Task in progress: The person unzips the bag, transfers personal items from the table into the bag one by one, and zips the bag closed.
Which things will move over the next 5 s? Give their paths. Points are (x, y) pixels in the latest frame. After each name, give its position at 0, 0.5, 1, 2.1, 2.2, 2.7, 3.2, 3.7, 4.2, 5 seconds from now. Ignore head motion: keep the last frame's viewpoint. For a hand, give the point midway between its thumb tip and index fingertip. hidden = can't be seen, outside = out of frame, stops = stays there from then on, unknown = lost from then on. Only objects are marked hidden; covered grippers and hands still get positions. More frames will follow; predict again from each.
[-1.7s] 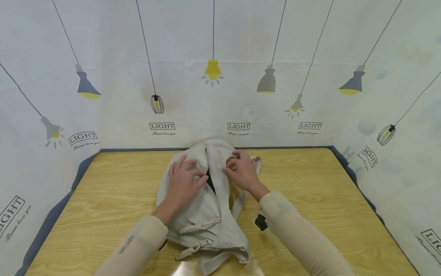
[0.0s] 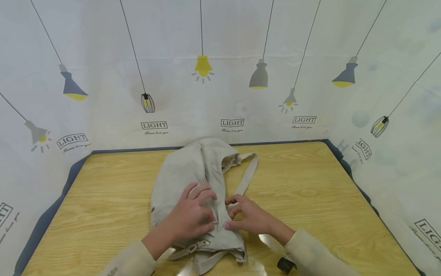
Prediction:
left hand: (212, 218) (210, 204) (209, 196) (204, 188) (203, 185) (201, 180) (202, 181) (200, 178) (199, 169) (199, 167)
right hand: (230, 221) (230, 219) (230, 217) (219, 203) (218, 205) (219, 204) (214, 191) (213, 195) (214, 196) (210, 178)

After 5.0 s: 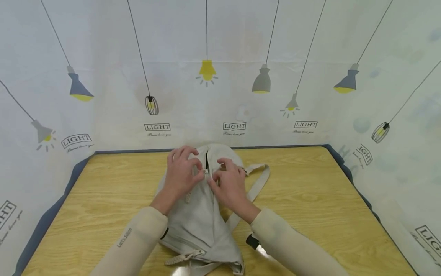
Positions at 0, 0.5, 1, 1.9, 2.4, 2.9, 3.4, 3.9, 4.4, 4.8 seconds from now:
left hand: (201, 169) (199, 162) (200, 158) (194, 149) (194, 148) (192, 152) (193, 153) (194, 155) (194, 158) (184, 164)
right hand: (212, 180) (215, 186) (216, 187) (211, 191) (211, 194) (212, 194) (214, 198) (214, 194) (216, 195) (216, 205)

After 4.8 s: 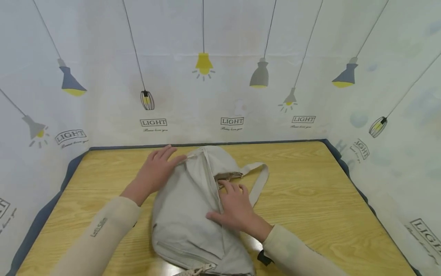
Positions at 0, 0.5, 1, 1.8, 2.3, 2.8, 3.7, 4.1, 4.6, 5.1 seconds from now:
light grey fabric shoulder bag: (195, 209) (197, 209) (202, 203) (205, 203) (212, 204) (211, 200) (208, 180) (207, 178) (207, 179) hidden
left hand: (181, 160) (173, 175) (171, 184) (176, 190) (182, 205) (187, 203) (201, 189) (202, 187) (203, 161) unknown
right hand: (214, 201) (228, 215) (229, 194) (274, 174) (276, 173) stops

